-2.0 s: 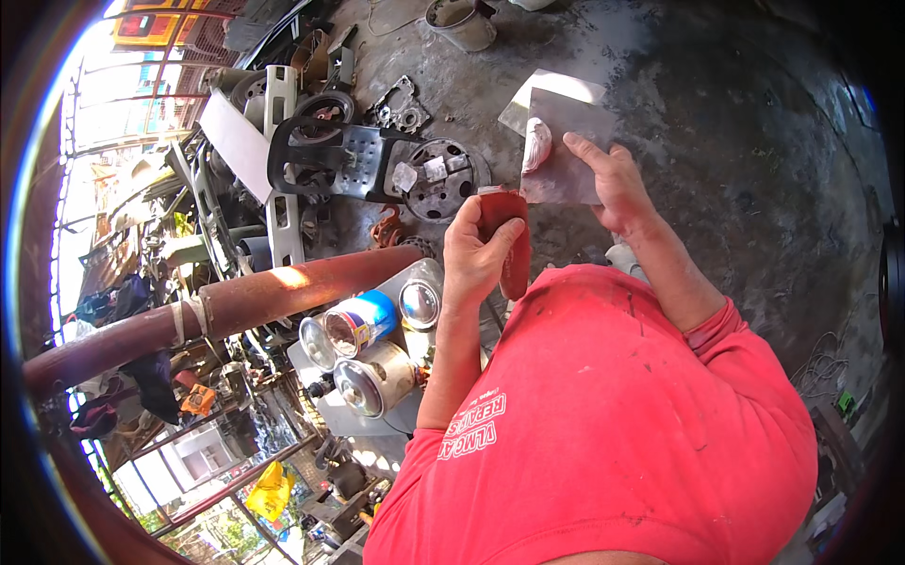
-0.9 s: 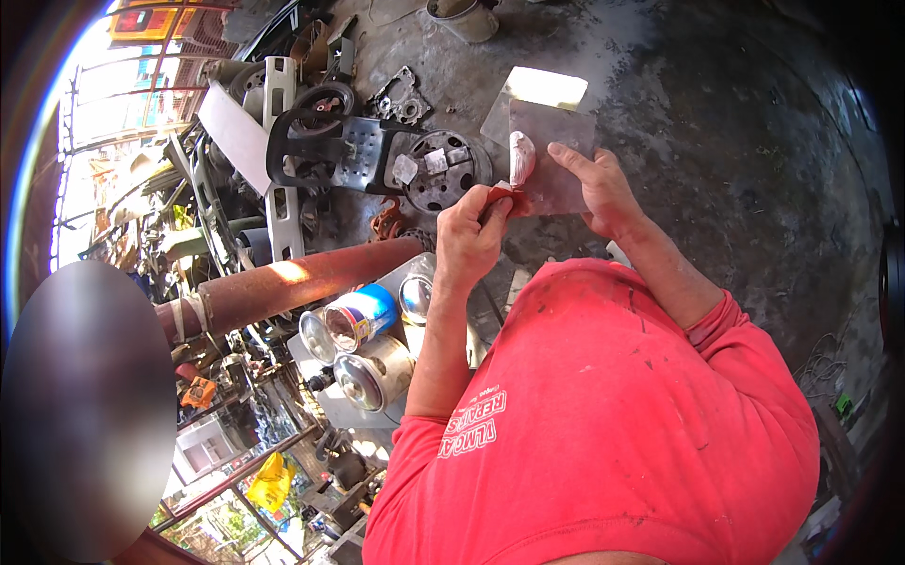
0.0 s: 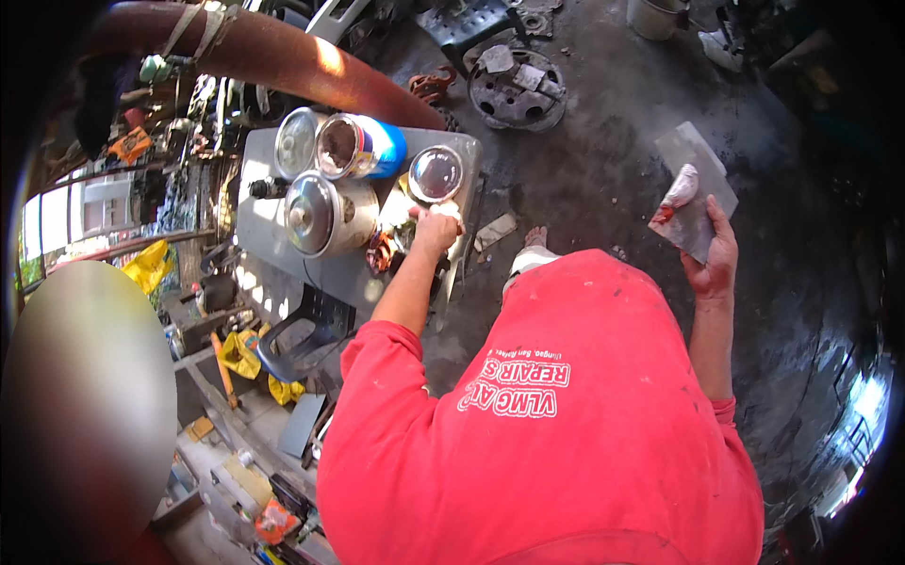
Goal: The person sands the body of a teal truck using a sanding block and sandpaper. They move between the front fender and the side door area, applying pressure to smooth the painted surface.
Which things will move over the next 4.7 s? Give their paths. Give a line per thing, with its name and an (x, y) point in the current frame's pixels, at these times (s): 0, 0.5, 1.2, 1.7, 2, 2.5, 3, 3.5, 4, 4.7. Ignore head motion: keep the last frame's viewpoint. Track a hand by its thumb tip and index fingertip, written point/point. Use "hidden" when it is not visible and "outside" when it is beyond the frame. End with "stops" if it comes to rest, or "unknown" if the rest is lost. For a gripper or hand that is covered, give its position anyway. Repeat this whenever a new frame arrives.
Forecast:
red hardener tube: (515, 192) (450, 218) stops
metal mixing plate with pink filler: (693, 213) (653, 201) (747, 168) (771, 183) (747, 188) (789, 210) (770, 222) (789, 212) (769, 242) (766, 216)
flat metal filler spreader: (693, 155) (648, 119) (674, 193) (594, 78) (719, 136) (777, 230) (709, 168) (744, 194) (676, 149) (747, 208)
left hand: (451, 232)/(452, 231) (611, 117)/(629, 112) (663, 190)/(677, 184) (572, 87)/(577, 44) (704, 154)/(740, 156) (737, 243)/(786, 244) (695, 194)/(732, 198) (725, 218)/(761, 218) (673, 201)/(696, 158) (698, 257)/(754, 228)
right hand: (712, 200)/(698, 192) (677, 189)/(665, 186) (758, 172)/(750, 163) (787, 197)/(771, 168) (765, 183)/(742, 167) (791, 224)/(783, 197) (795, 226)/(775, 207) (804, 220)/(791, 196) (789, 248)/(777, 221) (773, 226)/(758, 198)

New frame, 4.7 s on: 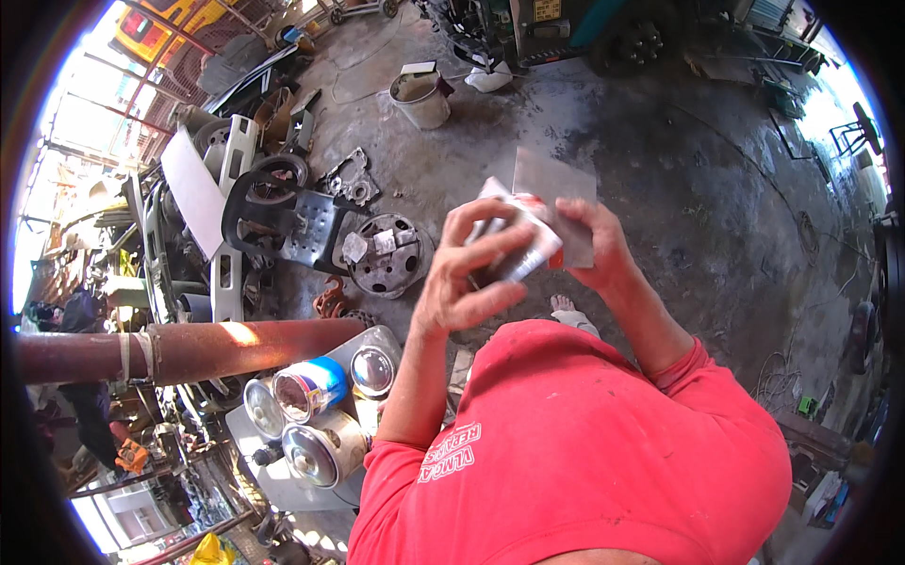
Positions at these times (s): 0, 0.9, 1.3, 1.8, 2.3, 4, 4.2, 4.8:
metal mixing plate with pink filler: (556, 202) (635, 192) (610, 220) (569, 199) (570, 212) (568, 204) (581, 219) (572, 227)
flat metal filler spreader: (512, 234) (584, 244) (513, 207) (536, 228) (514, 233) (538, 235) (550, 264) (487, 224)
left hand: (515, 300)/(529, 240) (591, 291)/(610, 243) (536, 239)/(545, 197) (546, 270)/(551, 230) (534, 284)/(537, 233) (540, 277)/(549, 239) (551, 299)/(564, 265) (510, 263)/(513, 225)
right hand: (566, 202)/(541, 198) (645, 177)/(622, 172) (618, 211)/(600, 197) (568, 201)/(558, 197) (583, 203)/(557, 200) (575, 201)/(555, 209) (584, 192)/(570, 205) (581, 214)/(558, 215)

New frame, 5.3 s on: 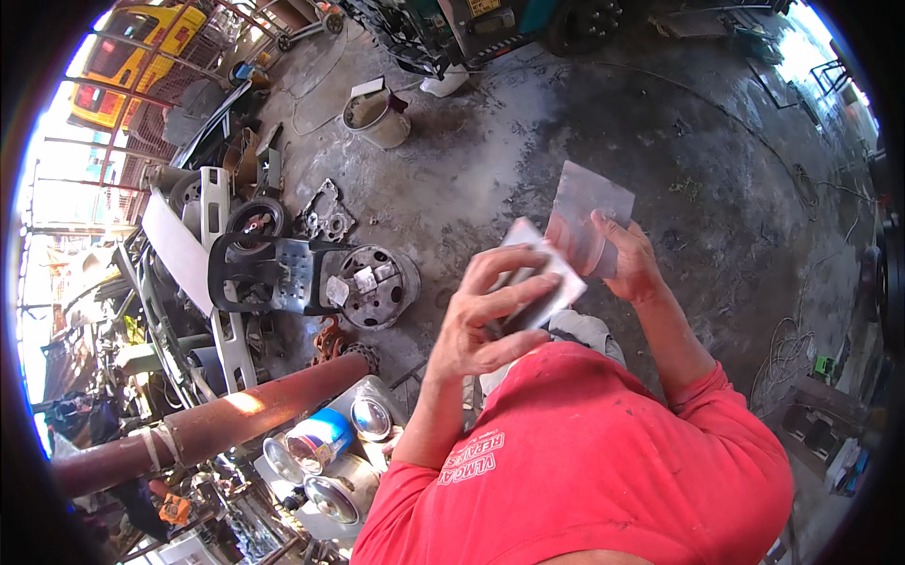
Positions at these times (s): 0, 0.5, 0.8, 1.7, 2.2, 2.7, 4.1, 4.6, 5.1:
metal mixing plate with pink filler: (588, 220) (597, 125) (557, 87) (484, 63) (498, 62) (499, 55) (519, 62) (502, 68) (510, 60)
flat metal filler spreader: (539, 277) (472, 194) (479, 137) (474, 76) (469, 62) (475, 41) (496, 45) (484, 68) (497, 61)
left hand: (534, 340)/(547, 289) (491, 207)/(479, 184) (487, 146)/(481, 132) (479, 86)/(479, 75) (474, 70)/(471, 58) (459, 33)/(449, 21) (485, 52)/(480, 44) (486, 75)/(491, 66) (492, 67)/(495, 56)
right hand: (603, 212)/(582, 206) (612, 116)/(594, 117) (566, 78)/(555, 85) (483, 59)/(481, 65) (498, 56)/(491, 58) (504, 50)/(495, 50) (525, 59)/(518, 58) (502, 64)/(501, 68) (513, 60)/(507, 59)

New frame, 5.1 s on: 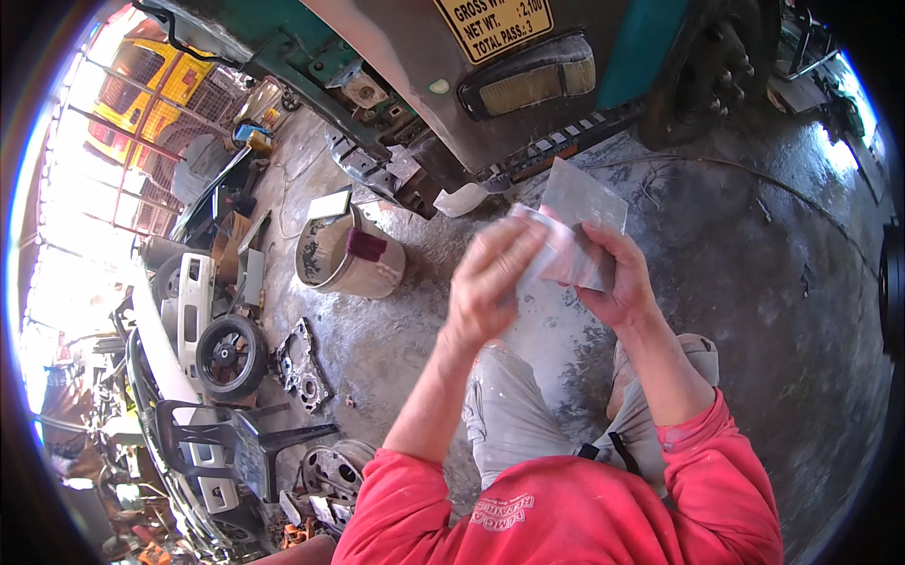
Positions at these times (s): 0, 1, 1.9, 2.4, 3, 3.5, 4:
metal mixing plate with pink filler: (583, 223) (557, 222) (569, 224) (550, 235) (553, 249) (553, 249) (525, 258)
flat metal filler spreader: (542, 247) (534, 285) (482, 278) (509, 288) (507, 290) (459, 265) (492, 279)
left hand: (525, 268)/(537, 232) (535, 340)/(538, 272) (495, 346)/(510, 282) (510, 331)/(518, 281) (515, 330)/(521, 288) (497, 297)/(494, 249) (500, 327)/(504, 283)
right hand: (593, 227)/(572, 218) (557, 260)/(570, 216) (580, 218)/(573, 213) (551, 242)/(546, 239) (552, 234)/(548, 248) (565, 233)/(550, 227) (524, 267)/(524, 272)

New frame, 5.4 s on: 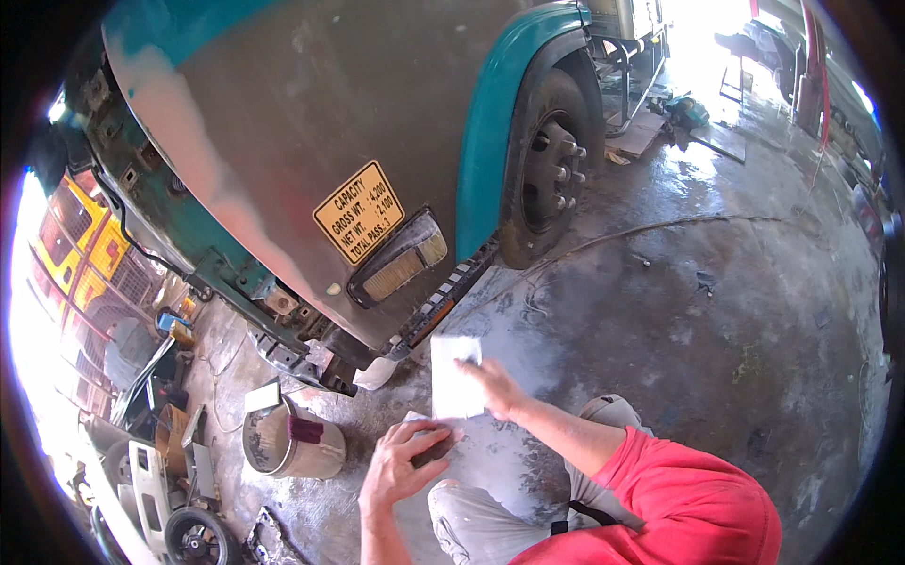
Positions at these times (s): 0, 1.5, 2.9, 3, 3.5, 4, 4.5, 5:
metal mixing plate with pink filler: (457, 376) (452, 381) (456, 365) (455, 360) (452, 359) (450, 351) (454, 325) (462, 322)
flat metal filler spreader: (428, 438) (406, 411) (395, 422) (371, 417) (415, 410) (405, 415) (291, 272) (295, 271)
left hand: (445, 465)/(443, 429) (428, 446)/(417, 409) (423, 450)/(420, 414) (401, 437)/(395, 402) (433, 459)/(429, 413) (418, 445)/(415, 411) (321, 308)/(331, 276) (321, 306)/(335, 280)
right hand: (450, 364)/(446, 372) (458, 363)/(438, 366) (462, 347)/(448, 353) (458, 353)/(447, 358) (459, 343)/(452, 343) (455, 346)/(450, 346) (464, 307)/(465, 311) (475, 304)/(470, 301)

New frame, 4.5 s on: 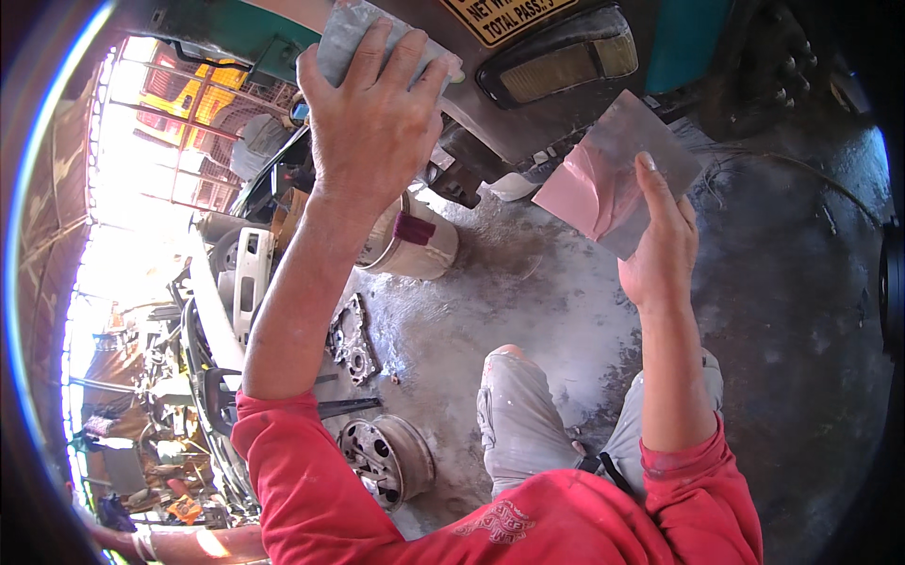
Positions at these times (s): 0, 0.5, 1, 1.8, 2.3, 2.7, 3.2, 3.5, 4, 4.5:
metal mixing plate with pink filler: (618, 175) (631, 175) (626, 179) (588, 184) (583, 194) (559, 205) (598, 177) (608, 167) stops
flat metal filler spreader: (382, 54) (385, 51) (383, 62) (464, 186) (478, 253) (445, 241) (361, 197) (396, 106) (390, 71) (405, 55)
left hand: (426, 102)/(445, 60) (424, 99)/(449, 66) (419, 113)/(437, 68) (481, 232)/(483, 166) (480, 322)/(492, 243) (470, 288)/(467, 228) (366, 217)/(356, 172) (381, 129)/(444, 91) (368, 98)/(433, 67) (383, 76)/(448, 50)
right hand: (641, 157)/(639, 160) (658, 161)/(650, 151) (651, 160)/(646, 160) (615, 166)/(584, 182) (602, 178)/(595, 176) (564, 213)/(557, 198) (618, 157)/(612, 163) (621, 152)/(619, 152) (623, 156)/(615, 154) (615, 156)/(611, 154)

